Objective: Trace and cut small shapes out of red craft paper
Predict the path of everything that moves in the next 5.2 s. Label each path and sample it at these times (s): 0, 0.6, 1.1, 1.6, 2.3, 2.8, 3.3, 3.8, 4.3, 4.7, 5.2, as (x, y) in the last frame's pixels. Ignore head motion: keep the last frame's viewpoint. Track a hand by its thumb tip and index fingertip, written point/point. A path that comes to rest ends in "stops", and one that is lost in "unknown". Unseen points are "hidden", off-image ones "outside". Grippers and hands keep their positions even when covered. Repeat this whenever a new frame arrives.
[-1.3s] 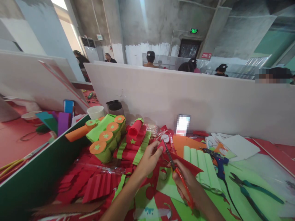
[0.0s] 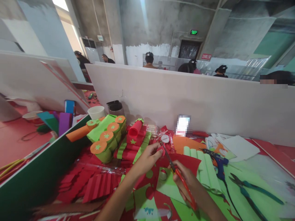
scissors with red and yellow handles: (176, 170) (178, 169) (176, 170) (177, 169) (177, 170) (177, 169) (177, 170) (177, 170) (177, 171) (178, 171) (186, 179)
red paper sheet: (183, 162) (189, 164) (185, 163) (181, 160) (181, 160) (181, 158) (180, 158) (179, 159) (178, 159) (176, 160) (165, 168)
small red paper circle: hidden (165, 147) (163, 148) (163, 151) (162, 151) (161, 149) (161, 149) (161, 150) (161, 151) (160, 152) (160, 148)
left hand: (166, 150)/(162, 156) (169, 149)/(168, 152) (168, 148)/(166, 155) (168, 150)/(167, 157) (167, 151)/(165, 158) (166, 149)/(165, 156) (166, 150)/(164, 157) (166, 151)/(164, 158) (166, 153)/(164, 160) (165, 155)/(163, 162) (161, 146)/(165, 149)
right hand: (171, 174)/(168, 171) (174, 171)/(171, 162) (173, 173)/(168, 166) (176, 174)/(169, 167) (173, 173)/(170, 168) (173, 172)/(170, 168) (175, 174)/(169, 168) (171, 174)/(169, 170) (172, 175)/(169, 170) (171, 175)/(171, 171) (182, 187)/(180, 177)

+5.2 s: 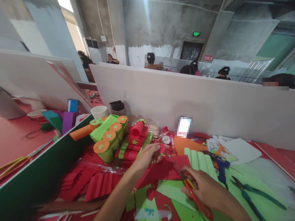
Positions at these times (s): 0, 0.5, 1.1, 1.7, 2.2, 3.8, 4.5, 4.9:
scissors with red and yellow handles: (187, 180) (175, 207) (179, 209) stops
red paper sheet: (167, 169) (174, 168) (176, 169) (178, 162) (180, 160) (177, 166) (174, 174) (172, 172)
row of light green paper tubes: (201, 165) (201, 165) (206, 171) (216, 172) (212, 169) (208, 159) (203, 200) (198, 198)
small red paper circle: (162, 149) (169, 163) hidden hidden hidden hidden (184, 169) (180, 178)
left hand: (162, 146)/(166, 150) (172, 163)/(170, 164) (172, 176)/(173, 178) (175, 175)/(176, 177) (181, 174)/(184, 177) (168, 177)/(173, 177) (183, 167)/(186, 168) (182, 171)/(180, 172)
right hand: (183, 188)/(181, 178) (189, 213)/(180, 197) (200, 183)/(188, 161) (210, 166)/(201, 160) (208, 161)/(199, 158) (208, 161)/(200, 148) (189, 186)/(184, 164) (184, 187)/(186, 180)

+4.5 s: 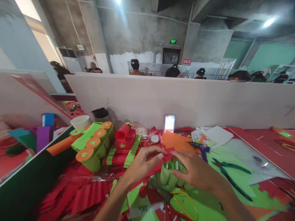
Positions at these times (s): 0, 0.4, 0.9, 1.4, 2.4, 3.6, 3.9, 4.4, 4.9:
row of light green paper tubes: (172, 172) (170, 175) (172, 173) (171, 173) (173, 171) (171, 167) (171, 168) (170, 167) (173, 165)
small red paper circle: (165, 157) (163, 166) (166, 168) (166, 168) (168, 166) hidden hidden hidden hidden
left hand: (164, 155)/(167, 156) (164, 159)/(163, 161) (168, 162)/(165, 164) (161, 155)/(162, 158) (163, 171)/(171, 172) (155, 150)/(157, 145) (156, 157)/(162, 157) (154, 158)/(161, 161) (151, 155)/(159, 153)
right hand: (172, 172)/(167, 154) (169, 174)/(171, 168) (166, 177)/(169, 169) (166, 177)/(167, 168) (168, 176)/(169, 167) (168, 174)/(167, 164) (170, 173)/(169, 162) (169, 172)/(168, 161) (177, 168)/(172, 152)

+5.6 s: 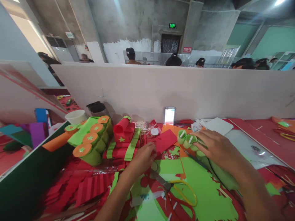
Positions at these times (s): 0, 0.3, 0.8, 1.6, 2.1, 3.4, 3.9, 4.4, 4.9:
scissors with red and yellow handles: (169, 187) (169, 187) (169, 187) (177, 200) (183, 199) (215, 210) stops
red paper sheet: (161, 144) (162, 144) (162, 146) (145, 173) outside (152, 191) (149, 190) (151, 191) (151, 191)
row of light green paper tubes: (190, 141) (192, 157) (193, 164) stops
left hand: (155, 154)/(156, 156) (157, 156)/(158, 157) (156, 155)/(158, 157) (142, 163)/(145, 163) outside (151, 178)/(156, 179) (144, 181)/(150, 169) (143, 179)/(147, 176) (141, 181)/(147, 179)
right hand: (196, 144)/(189, 137) (203, 171)/(189, 166) (183, 151)/(179, 145) (164, 187)/(159, 171) (167, 187)/(157, 168) (173, 192)/(167, 183) (157, 185)/(153, 170) (147, 191)/(151, 179) (152, 182)/(153, 174)

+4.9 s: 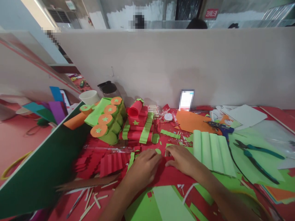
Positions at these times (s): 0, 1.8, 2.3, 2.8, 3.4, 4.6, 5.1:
row of light green paper tubes: (213, 152) (213, 152) (212, 153) (204, 149) (199, 133) (191, 132) (191, 132)
left hand: (157, 163)/(162, 162) (161, 176)/(166, 172) unknown
right hand: (166, 164)/(167, 158) (167, 162)/(170, 154) (204, 141)/(205, 135) (223, 148)/(221, 135) (218, 135)/(219, 125) (214, 139)/(214, 128) (229, 149)/(222, 138)

